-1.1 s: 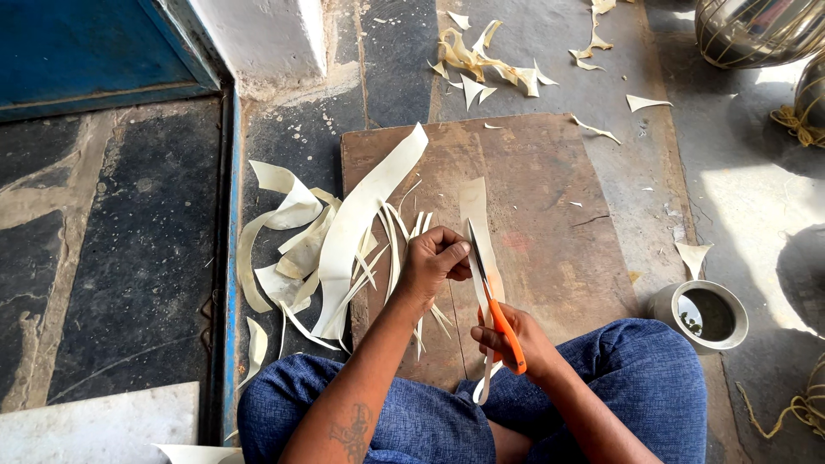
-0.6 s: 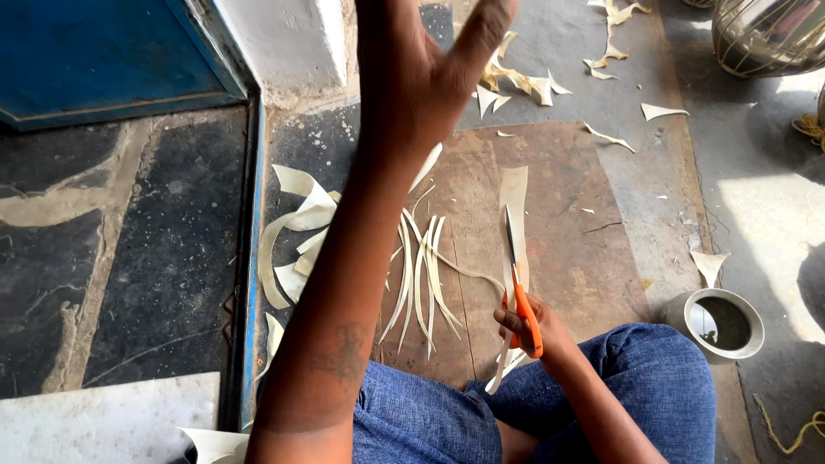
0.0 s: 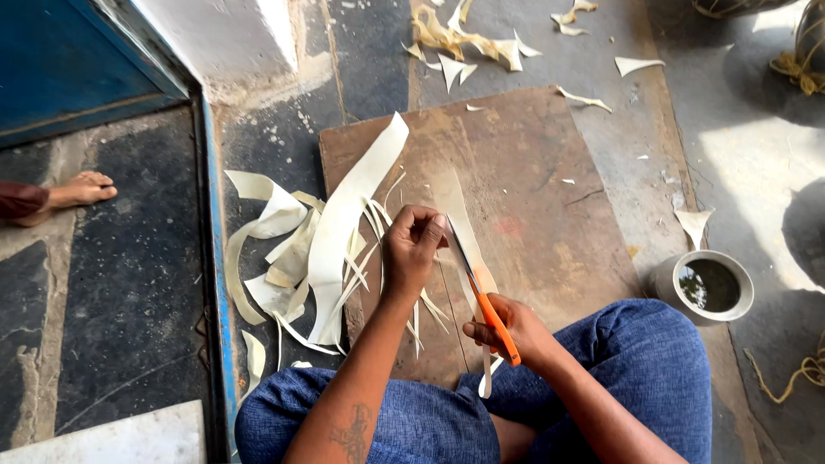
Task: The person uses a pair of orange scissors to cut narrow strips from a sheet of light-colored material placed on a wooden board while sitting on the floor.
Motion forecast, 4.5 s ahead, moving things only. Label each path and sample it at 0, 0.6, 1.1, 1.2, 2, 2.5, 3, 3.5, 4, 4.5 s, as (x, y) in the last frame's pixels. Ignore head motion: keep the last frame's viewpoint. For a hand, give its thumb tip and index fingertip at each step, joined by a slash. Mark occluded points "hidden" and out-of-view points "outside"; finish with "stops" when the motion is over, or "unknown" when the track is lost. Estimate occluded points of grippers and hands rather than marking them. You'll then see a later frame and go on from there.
orange-handled scissors: (481, 299) (485, 298) (486, 289) (485, 288) (514, 267) (527, 250) (531, 252) (548, 244) (632, 218) (523, 249)
long cream strip of hide: (464, 238) (472, 249) (481, 260) (475, 259) (463, 268) (458, 277) (458, 262) (533, 209) (626, 201) (441, 192)
thin cream strip of hide: hidden hidden hidden hidden (464, 304) (422, 322) hidden hidden hidden hidden
left hand: (443, 218)/(442, 222) (449, 225)/(449, 232) (458, 229)/(457, 235) (457, 229)/(455, 234) (419, 205)/(419, 209) (450, 254)/(442, 257) (481, 307)/(472, 301) (512, 285)/(501, 267) (514, 309)/(513, 321) (455, 232)/(457, 214)
right hand: (464, 328)/(485, 330) (466, 322)/(476, 324) (465, 318)/(476, 318) (463, 319)/(478, 321) (495, 294)/(500, 291) (501, 275)/(508, 271) (502, 279)/(514, 276) (513, 267)/(519, 269) (584, 236)/(582, 229) (504, 272)/(508, 272)

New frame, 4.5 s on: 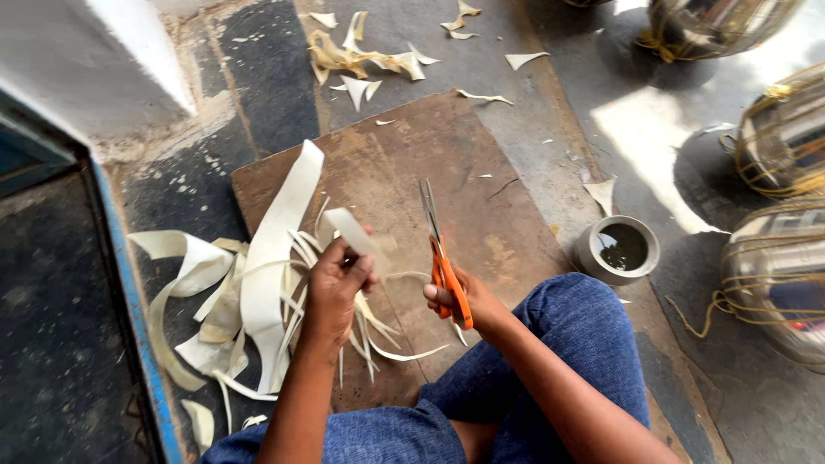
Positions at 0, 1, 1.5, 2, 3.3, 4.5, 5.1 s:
orange-handled scissors: (442, 260) (402, 309) (403, 309) (403, 308) (408, 309) (412, 307) (416, 307)
long cream strip of hide: (346, 226) (319, 229) (317, 229) (319, 229) (333, 226) (343, 235) (343, 233)
left hand: (369, 260)/(369, 242) (348, 243)/(345, 249) (343, 240)/(341, 247) (345, 242)/(343, 249) (356, 250)/(357, 261) (361, 251)/(361, 259) (363, 253)/(363, 258)
right hand: (428, 287)/(435, 285) (393, 347)/(409, 336) (395, 347)/(407, 335) (395, 346)/(411, 337) (403, 344)/(415, 340) stops

